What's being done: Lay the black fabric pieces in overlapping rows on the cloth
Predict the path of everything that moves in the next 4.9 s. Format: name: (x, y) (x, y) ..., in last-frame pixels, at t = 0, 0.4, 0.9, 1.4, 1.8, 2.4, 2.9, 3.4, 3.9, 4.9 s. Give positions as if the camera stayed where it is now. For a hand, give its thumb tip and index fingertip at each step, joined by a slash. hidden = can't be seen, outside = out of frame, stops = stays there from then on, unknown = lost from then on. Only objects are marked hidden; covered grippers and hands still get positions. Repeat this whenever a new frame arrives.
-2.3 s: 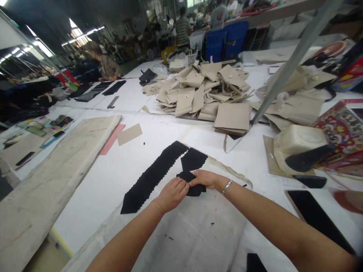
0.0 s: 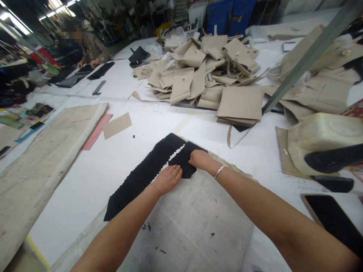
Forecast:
right hand: (190, 161)/(192, 160) (190, 162)/(192, 160) (187, 163)/(188, 162) (187, 163)/(187, 162) (186, 162)/(185, 162) (188, 162)/(187, 160) (189, 161)/(187, 161) (187, 163)/(188, 164) (187, 163)/(188, 164) (182, 164)/(184, 164)

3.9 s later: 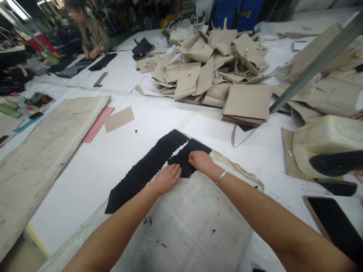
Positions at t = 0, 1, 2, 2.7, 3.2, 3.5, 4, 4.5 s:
stack of black fabric pieces: (183, 164) (181, 165) (179, 167) (178, 168) (177, 168) (176, 168) stops
left hand: (177, 176)/(181, 170) (177, 177)/(180, 171) (174, 179)/(178, 172) (173, 181)/(177, 174) (173, 181)/(177, 175) (172, 182)/(176, 175) (171, 184)/(175, 177) (170, 185)/(174, 177)
right hand: (191, 160)/(191, 161) (185, 161)/(187, 161) (183, 161)/(184, 160) (182, 162)/(184, 162) (180, 165)/(182, 165) (180, 165)/(182, 165) (180, 165)/(182, 164) (178, 167)/(180, 165)

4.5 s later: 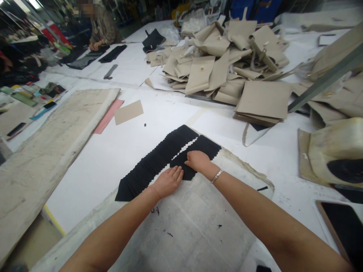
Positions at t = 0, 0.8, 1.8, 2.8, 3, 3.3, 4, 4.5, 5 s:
stack of black fabric pieces: (183, 165) (182, 167) (180, 167) (179, 168) (179, 169) (179, 168) (178, 170) stops
left hand: (179, 179)/(183, 172) (178, 180)/(182, 173) (175, 182)/(180, 175) (175, 182)/(179, 175) (175, 183)/(179, 175) (174, 183)/(179, 175) (173, 185)/(178, 177) (174, 185)/(178, 177) (171, 186)/(176, 179)
right hand: (187, 163)/(189, 160) (184, 163)/(186, 162) (185, 164)/(186, 163) (183, 166)/(185, 166) (183, 166)/(185, 166) (182, 167)/(184, 165) (182, 167)/(184, 165) stops

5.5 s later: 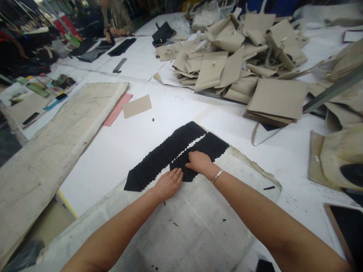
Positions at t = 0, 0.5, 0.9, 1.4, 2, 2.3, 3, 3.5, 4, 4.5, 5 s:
stack of black fabric pieces: (183, 166) (182, 166) (182, 166) (181, 168) (180, 168) (180, 169) (180, 170) (178, 172) stops
left hand: (178, 181)/(183, 174) (178, 182)/(182, 174) (178, 182)/(182, 175) (177, 184)/(181, 176) (175, 184)/(180, 176) (174, 185)/(179, 178) (175, 185)/(179, 179) (172, 186)/(177, 180) stops
right hand: (187, 165)/(190, 160) (185, 166)/(190, 159) (184, 167)/(190, 158) (184, 167)/(190, 158) (182, 170)/(189, 158) (182, 170)/(189, 158) (182, 169)/(187, 158) (182, 172)/(183, 169) (182, 171)/(184, 170) (184, 177)/(185, 178) (184, 177)/(185, 179)

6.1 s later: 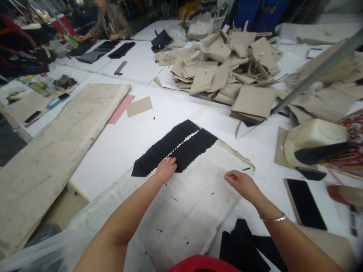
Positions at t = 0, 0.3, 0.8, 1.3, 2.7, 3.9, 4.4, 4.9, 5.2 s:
bunch of black fabric pieces: (239, 249) (239, 249) (239, 249) (240, 257) (239, 256) (238, 255) (240, 262) (235, 256) (236, 253)
left hand: (173, 166)/(174, 166) (188, 193)/(189, 186) outside/(222, 271) outside (239, 271)/(237, 261) outside (234, 267)/(232, 263) outside/(222, 259) outside/(230, 266)
right hand: (226, 176)/(226, 178) (270, 219)/(268, 220) (289, 270)/(288, 256) outside/(274, 267) outside outside outside outside outside

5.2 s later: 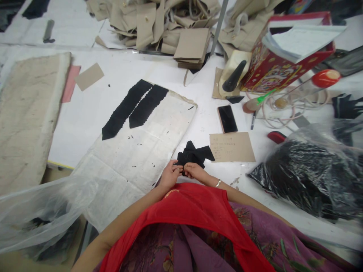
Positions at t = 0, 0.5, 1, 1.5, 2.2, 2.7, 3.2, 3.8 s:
left hand: (180, 168)/(178, 162) (184, 163)/(184, 152) (185, 170)/(185, 164) (180, 168)/(181, 168) (180, 164)/(181, 162) (185, 166)/(184, 163) (184, 159)/(186, 157) unknown
right hand: (185, 170)/(185, 172) (207, 164)/(207, 166) (202, 169)/(203, 166) (194, 169)/(195, 172) (194, 170)/(193, 168) (205, 164)/(204, 162) (185, 164)/(183, 163) unknown

